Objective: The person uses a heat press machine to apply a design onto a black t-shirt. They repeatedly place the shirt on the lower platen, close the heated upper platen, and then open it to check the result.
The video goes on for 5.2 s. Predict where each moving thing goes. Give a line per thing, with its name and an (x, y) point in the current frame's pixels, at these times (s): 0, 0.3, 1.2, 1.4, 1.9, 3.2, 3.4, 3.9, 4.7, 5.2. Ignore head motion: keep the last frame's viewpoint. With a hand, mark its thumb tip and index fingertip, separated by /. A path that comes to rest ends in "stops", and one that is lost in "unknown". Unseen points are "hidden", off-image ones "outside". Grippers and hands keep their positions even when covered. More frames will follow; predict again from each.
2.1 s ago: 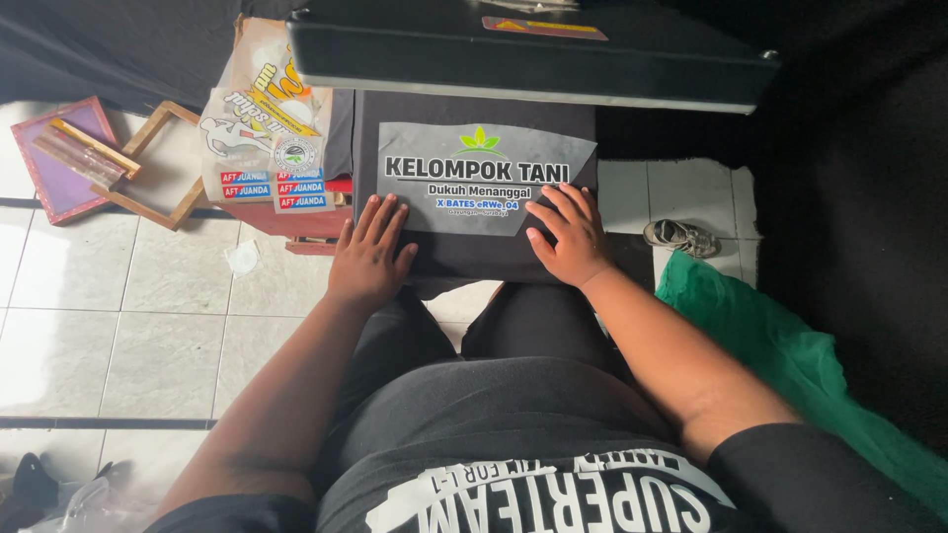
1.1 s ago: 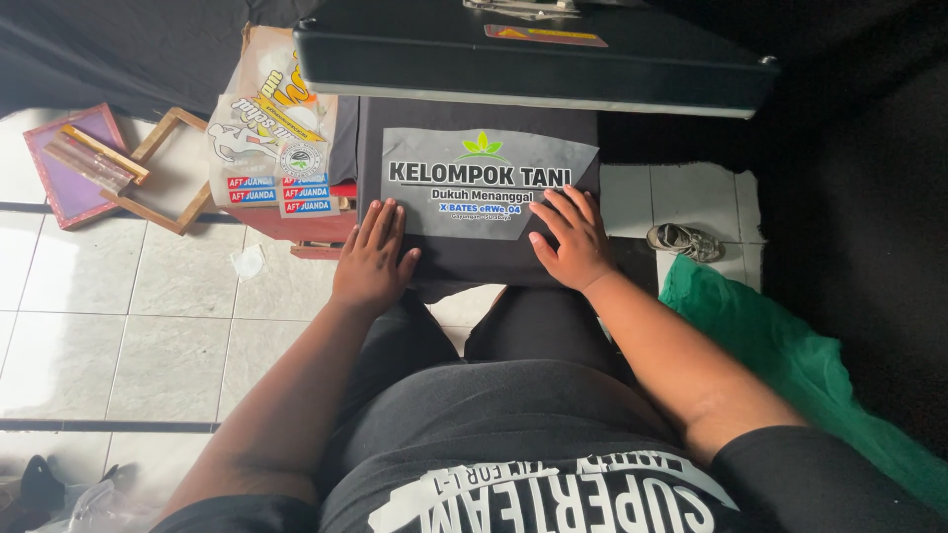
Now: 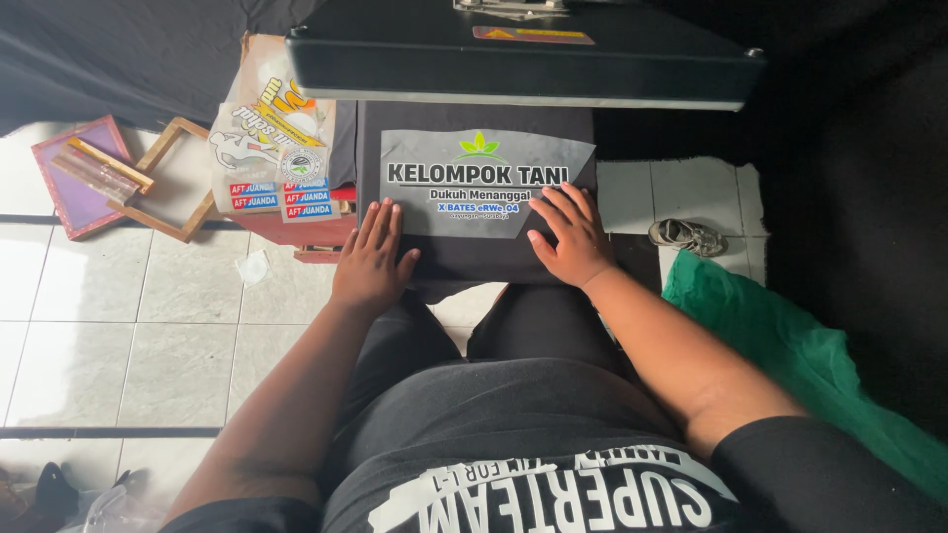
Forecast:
black heat press upper platen with handle: (524, 52) (524, 52) (524, 52) (524, 52) (514, 45) (485, 147) stops
left hand: (418, 255)/(397, 210) (468, 287)/(460, 234) (372, 273)/(340, 242) (291, 167)/(299, 192) outside/(304, 73) (361, 227)/(345, 257) (363, 229)/(346, 261) (463, 498)/(565, 363) (584, 528)/(651, 492) (407, 225)/(417, 212)
right hand: (532, 233)/(531, 202) (530, 241)/(546, 196) (607, 239)/(621, 234) (678, 170)/(677, 168) (687, 33)/(681, 68) (604, 236)/(623, 245) (613, 228)/(625, 217) (549, 202)/(548, 172) (542, 207)/(545, 173) (539, 209)/(545, 170)

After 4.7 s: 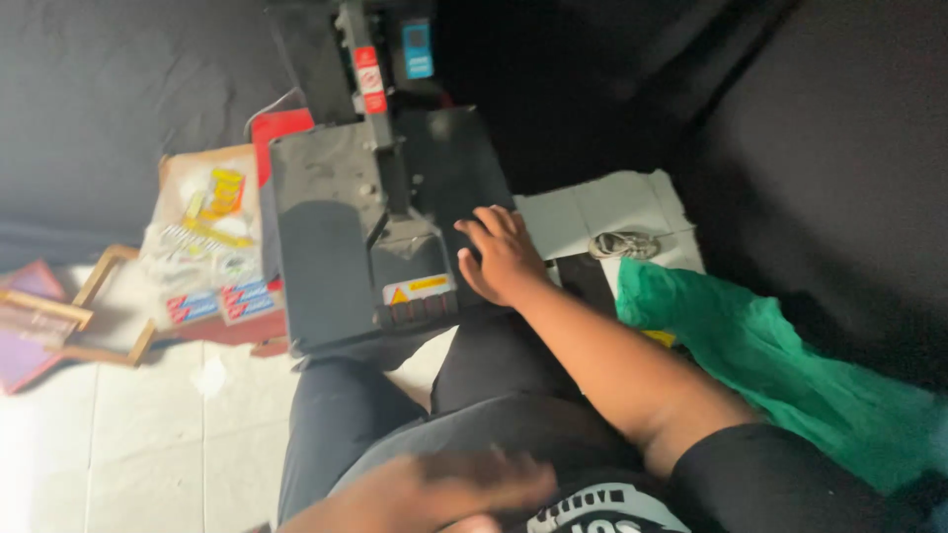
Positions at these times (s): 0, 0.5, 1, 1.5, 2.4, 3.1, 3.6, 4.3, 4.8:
left hand: (502, 523)/(559, 478) (336, 301)/(343, 287) (384, 262)/(351, 227) (389, 263)/(359, 225) (381, 262)/(340, 211) (381, 264)/(334, 209) (382, 262)/(362, 228) stops
right hand: (463, 254)/(458, 225) (459, 257)/(459, 222) (455, 251)/(444, 210) (459, 252)/(446, 210) (458, 252)/(447, 196) (456, 251)/(456, 190) (450, 255)/(440, 217) stops

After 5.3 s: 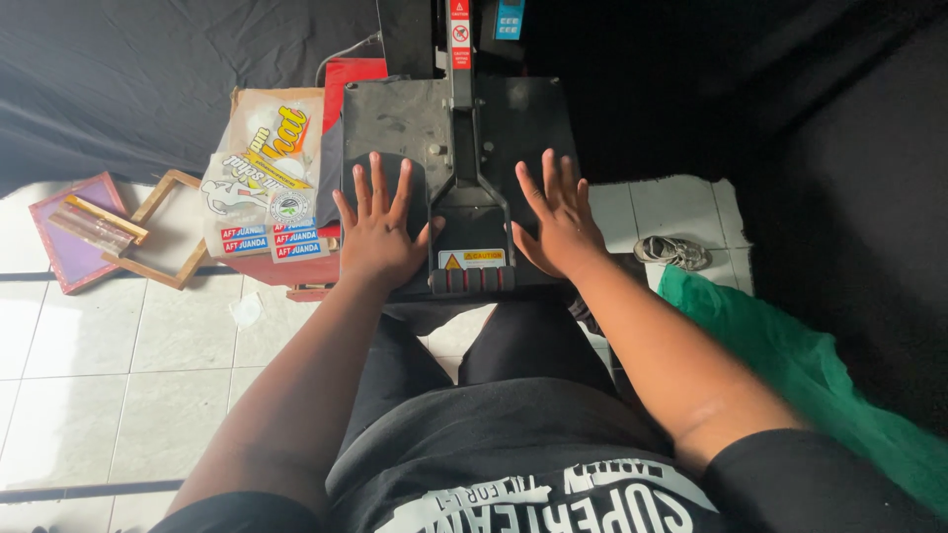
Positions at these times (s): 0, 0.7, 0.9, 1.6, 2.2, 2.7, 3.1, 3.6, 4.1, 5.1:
left hand: (441, 223)/(406, 160) (441, 225)/(411, 165) (443, 222)/(424, 186) (442, 222)/(426, 184) (443, 222)/(425, 187) (443, 223)/(422, 173) (442, 224)/(403, 162) (446, 225)/(424, 184) (444, 225)/(423, 178) (443, 223)/(413, 166)
right hand: (516, 226)/(521, 165) (514, 231)/(517, 170) (509, 232)/(503, 188) (513, 230)/(504, 188) (514, 231)/(503, 190) (513, 230)/(507, 179) (517, 225)/(524, 164) (513, 228)/(504, 189) (515, 232)/(505, 187) (515, 229)/(512, 172)

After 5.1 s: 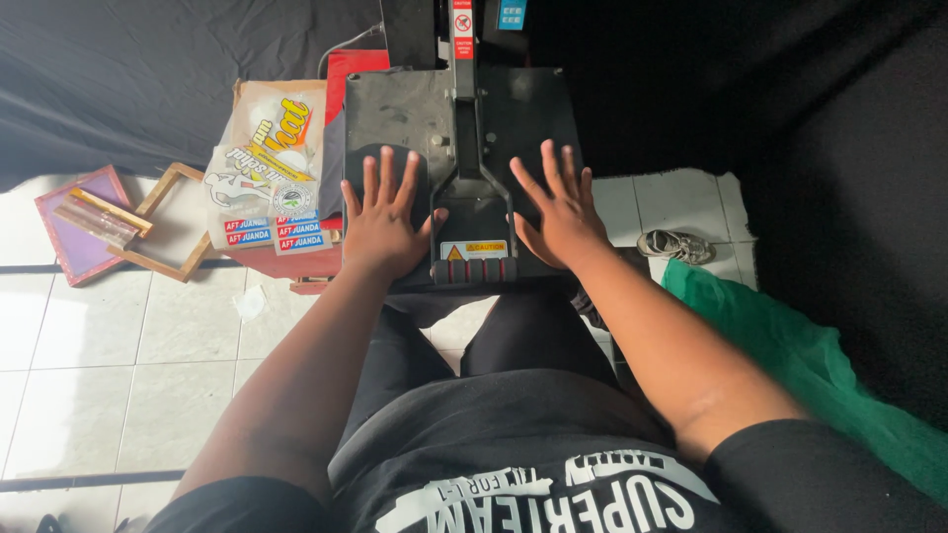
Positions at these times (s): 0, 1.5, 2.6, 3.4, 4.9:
left hand: (443, 214)/(414, 156) (440, 217)/(417, 175) (436, 262)/(408, 204) (436, 241)/(405, 193) (431, 246)/(406, 202)
right hand: (516, 219)/(513, 162) (519, 237)/(525, 191) (517, 219)/(523, 175) (507, 205)/(521, 160) (514, 206)/(521, 163)

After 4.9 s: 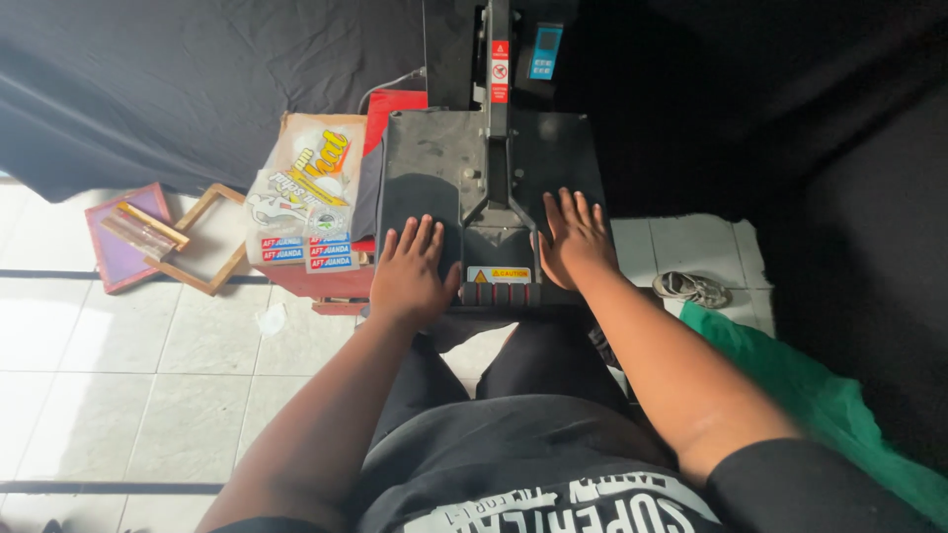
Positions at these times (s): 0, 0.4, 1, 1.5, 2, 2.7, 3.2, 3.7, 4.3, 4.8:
left hand: (460, 268)/(439, 227) (453, 250)/(444, 209) (461, 274)/(440, 229) (457, 245)/(438, 208) (450, 244)/(428, 209) (448, 243)/(424, 207) (450, 247)/(430, 212) (384, 296)/(388, 295) stops
right hand: (538, 237)/(546, 197) (537, 239)/(545, 199) (537, 239)/(544, 199) (567, 228)/(562, 223) (490, 304)/(488, 285) (473, 310)/(470, 268) (608, 286)/(610, 292) stops

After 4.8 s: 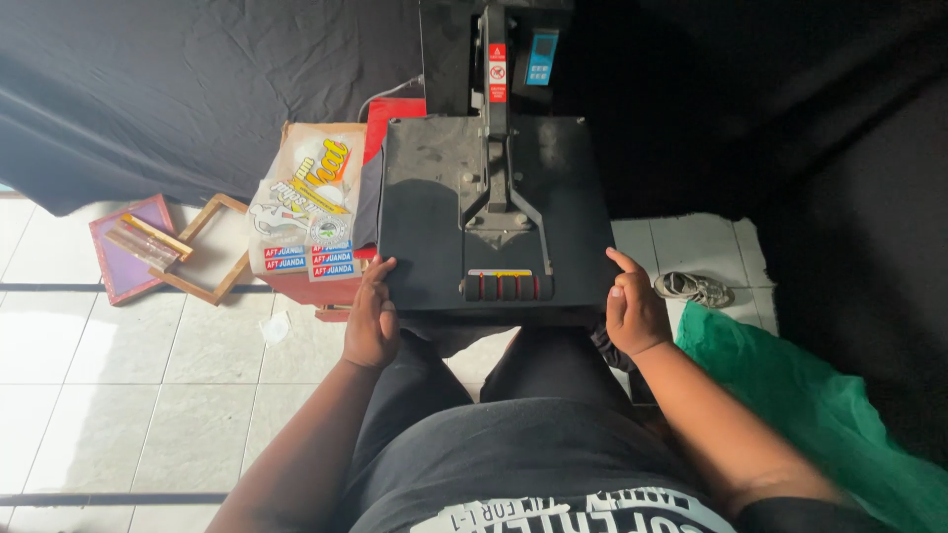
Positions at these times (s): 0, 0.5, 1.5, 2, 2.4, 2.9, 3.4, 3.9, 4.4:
black heat press upper platen with handle: (493, 209) (500, 190) (518, 107) (525, 128) stops
KELOMPOK TANI transfer film: hidden hidden (490, 225) (490, 225) (492, 227) (473, 236) (488, 249) stops
left hand: (386, 303)/(391, 299) (371, 258)/(385, 235) (361, 101)/(364, 94) (440, 300)/(432, 266) (439, 299)/(430, 267) (442, 308)/(430, 277) (435, 310)/(423, 288) (438, 308)/(425, 270) (437, 309)/(424, 269)
right hand: (619, 287)/(619, 294) (655, 235)/(644, 251) (709, 90)/(682, 101) (553, 297)/(544, 260) (560, 237)/(594, 201) (504, 261)/(542, 196) (559, 273)/(553, 249) (562, 274)/(562, 249) (563, 276)/(561, 251)

